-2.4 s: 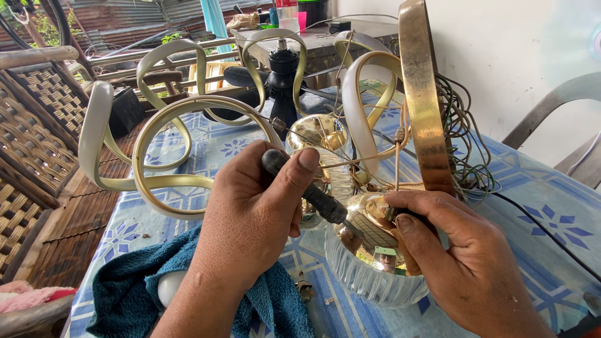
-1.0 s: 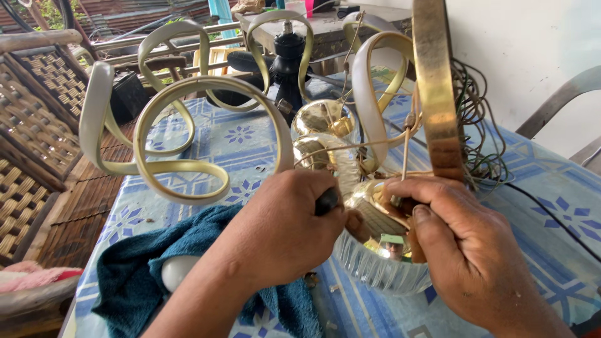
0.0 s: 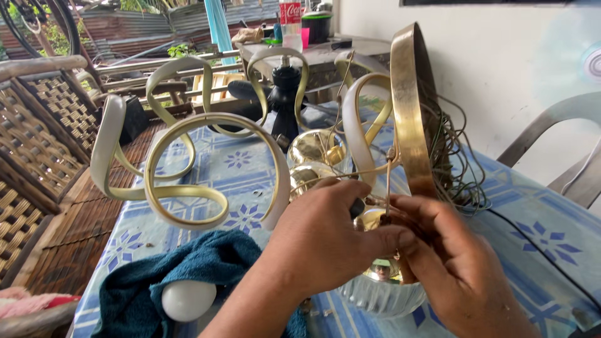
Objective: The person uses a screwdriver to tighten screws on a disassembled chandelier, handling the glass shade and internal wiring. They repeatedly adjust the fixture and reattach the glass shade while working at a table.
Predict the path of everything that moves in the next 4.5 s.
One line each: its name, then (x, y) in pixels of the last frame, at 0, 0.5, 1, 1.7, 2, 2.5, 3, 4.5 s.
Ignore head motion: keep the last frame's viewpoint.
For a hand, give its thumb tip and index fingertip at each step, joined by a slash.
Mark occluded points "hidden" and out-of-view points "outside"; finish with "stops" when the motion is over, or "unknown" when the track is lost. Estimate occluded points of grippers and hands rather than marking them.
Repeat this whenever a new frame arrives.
black-handled screwdriver: (356, 207) (349, 217) (337, 220) (265, 172) (282, 181) (267, 165) (295, 178) (325, 153)
gold chandelier with glass shades: (387, 183) (393, 179) (389, 176) (392, 166) (394, 167) (400, 166) (397, 168) (413, 157)
left hand: (405, 235)/(365, 203) (390, 236)/(357, 227) (371, 229)/(353, 229) (293, 162)/(296, 172) (306, 171)/(301, 179) (292, 144)/(293, 173) (275, 138)/(291, 167) (309, 116)/(315, 143)
right hand: (408, 237)/(396, 207) (411, 232)/(426, 180) (387, 188)/(407, 153) (377, 155)/(398, 145) (385, 136)/(397, 135) (414, 129)/(399, 130) (400, 140)/(386, 140) (404, 135)/(391, 135)

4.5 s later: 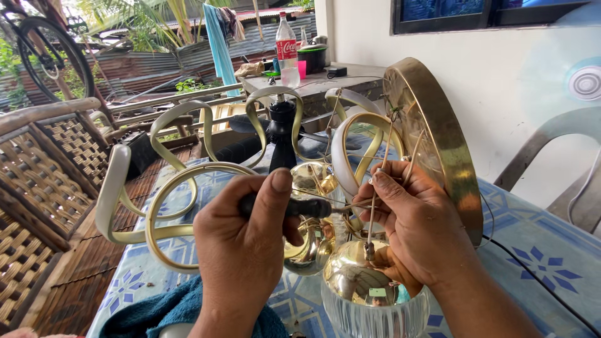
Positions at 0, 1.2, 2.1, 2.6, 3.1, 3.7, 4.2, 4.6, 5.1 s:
black-handled screwdriver: (302, 207) (327, 168) (325, 167) (323, 167) (325, 171) (328, 172) (323, 173) stops
gold chandelier with glass shades: (394, 197) (393, 182) stops
left hand: (284, 175)/(294, 196) (325, 142)/(321, 158) (317, 164)/(308, 164) (317, 159)/(309, 159) (318, 155)/(295, 181) (314, 166)/(298, 183) (315, 166)/(315, 174) (318, 162)/(317, 160) (317, 166)/(315, 164)

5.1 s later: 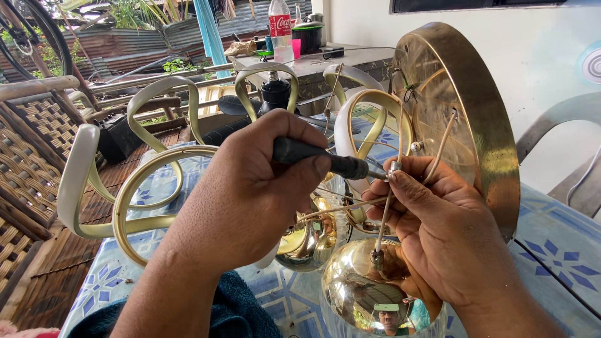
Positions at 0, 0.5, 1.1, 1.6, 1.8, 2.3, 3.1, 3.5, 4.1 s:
black-handled screwdriver: (333, 162) (336, 162) (342, 170) (357, 184) (357, 181) (357, 179) hidden hidden hidden
left hand: (329, 158)/(325, 155) (341, 159)/(331, 155) (360, 170)/(362, 172) (375, 185)/(376, 181) (377, 183)/(376, 185) (379, 182)/(375, 173) (377, 179)/(370, 180) (380, 174)/(370, 186) (379, 178)/(370, 186)

